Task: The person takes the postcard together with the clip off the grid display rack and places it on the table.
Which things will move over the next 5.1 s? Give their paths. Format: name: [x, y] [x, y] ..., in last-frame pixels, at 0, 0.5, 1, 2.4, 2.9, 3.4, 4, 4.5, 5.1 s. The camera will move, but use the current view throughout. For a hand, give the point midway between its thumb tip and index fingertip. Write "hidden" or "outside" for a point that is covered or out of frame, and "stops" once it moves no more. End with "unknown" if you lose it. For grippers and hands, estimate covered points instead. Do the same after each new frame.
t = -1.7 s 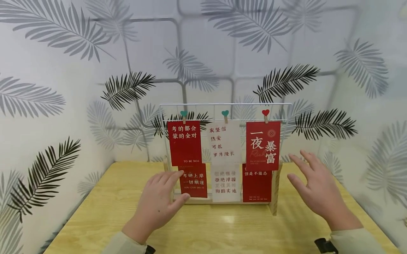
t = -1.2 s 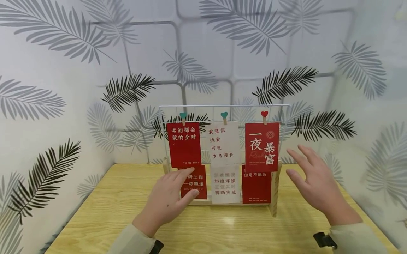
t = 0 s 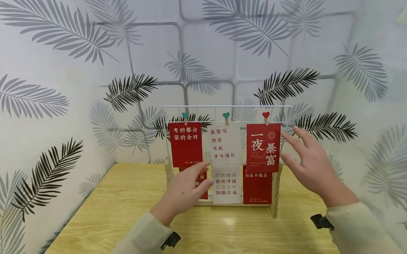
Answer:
left hand: [213, 168] [224, 164] [235, 161] [247, 152] [246, 151] [246, 149] [246, 147] stops
right hand: [276, 142] [274, 130] [272, 124] [267, 115] [261, 114] stops

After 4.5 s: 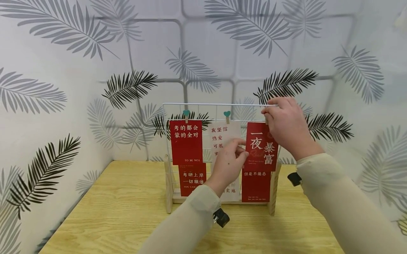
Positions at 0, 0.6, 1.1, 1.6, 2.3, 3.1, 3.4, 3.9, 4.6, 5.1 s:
red postcard reading 一夜暴富: [262, 146] [261, 147] [262, 146] [260, 146] [260, 147] [258, 152] [257, 154] [258, 159] [259, 168] [258, 170]
wooden clip with red heart: [266, 119] [266, 119] [267, 119] [268, 119] [270, 117] [277, 118] [281, 121] [285, 129] [291, 137] [292, 141]
left hand: [246, 145] [245, 145] [245, 144] [245, 144] [243, 145] [242, 150] [242, 152] [242, 157] [243, 166] [243, 168]
right hand: [260, 114] [261, 114] [263, 116] [263, 115] [266, 113] [273, 113] [278, 116] [283, 124] [288, 131] [288, 136]

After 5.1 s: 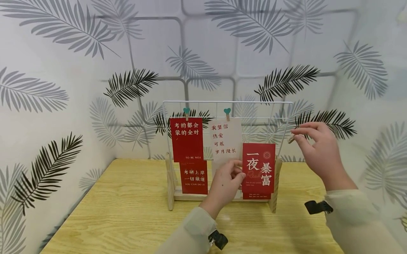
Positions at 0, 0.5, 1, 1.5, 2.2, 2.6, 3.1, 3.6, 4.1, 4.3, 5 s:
red postcard reading 一夜暴富: [258, 168] [258, 174] [259, 185] [262, 198] [259, 212] [257, 217] [257, 223] [257, 226] [258, 228] stops
wooden clip with red heart: [292, 139] [293, 146] [296, 157] [296, 170] [298, 183] [298, 190] [298, 197] [295, 201] [295, 204] stops
left hand: [244, 166] [243, 170] [244, 181] [247, 193] [244, 203] [243, 207] [242, 212] [242, 216] [243, 217] [244, 218] [244, 214]
right hand: [288, 134] [290, 140] [291, 150] [292, 163] [292, 175] [292, 181] [290, 186] [290, 189] [289, 191] [289, 192] [289, 188]

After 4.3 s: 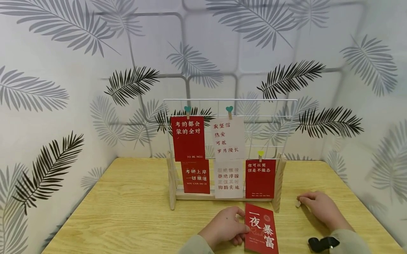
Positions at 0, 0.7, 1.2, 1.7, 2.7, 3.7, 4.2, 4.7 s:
left hand: [246, 217] [247, 214] [248, 212] [247, 208] [240, 190] [237, 180] [232, 175] [227, 169]
right hand: [292, 191] [292, 188] [295, 183] [296, 178] [291, 170] [280, 158] [273, 155] [266, 149]

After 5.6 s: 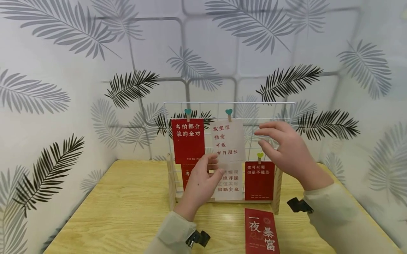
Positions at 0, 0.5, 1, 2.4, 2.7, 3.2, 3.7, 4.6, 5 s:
left hand: [221, 159] [217, 155] [217, 150] [215, 139] stops
right hand: [254, 137] [245, 129] [234, 120] [227, 113] stops

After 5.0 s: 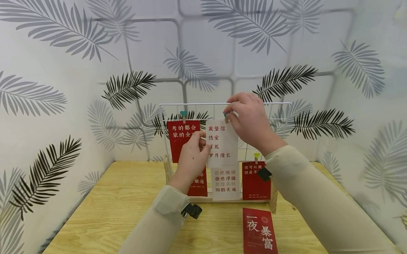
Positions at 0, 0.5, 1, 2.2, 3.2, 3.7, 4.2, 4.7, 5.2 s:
white postcard reading 我坚信热爱: [222, 143] [222, 143] [221, 148] [223, 168] [224, 191] [224, 206] [225, 221] [225, 227] [224, 230]
wooden clip with teal heart: [226, 117] [226, 117] [231, 119] [251, 133] [268, 154] [280, 163] [290, 178] [303, 194] [303, 206]
left hand: [211, 138] [210, 138] [210, 142] [211, 161] [214, 179] [215, 191] [216, 203] [216, 210] [215, 214]
right hand: [226, 114] [226, 113] [230, 115] [251, 129] [265, 150] [275, 160] [285, 170] [294, 184] [295, 195]

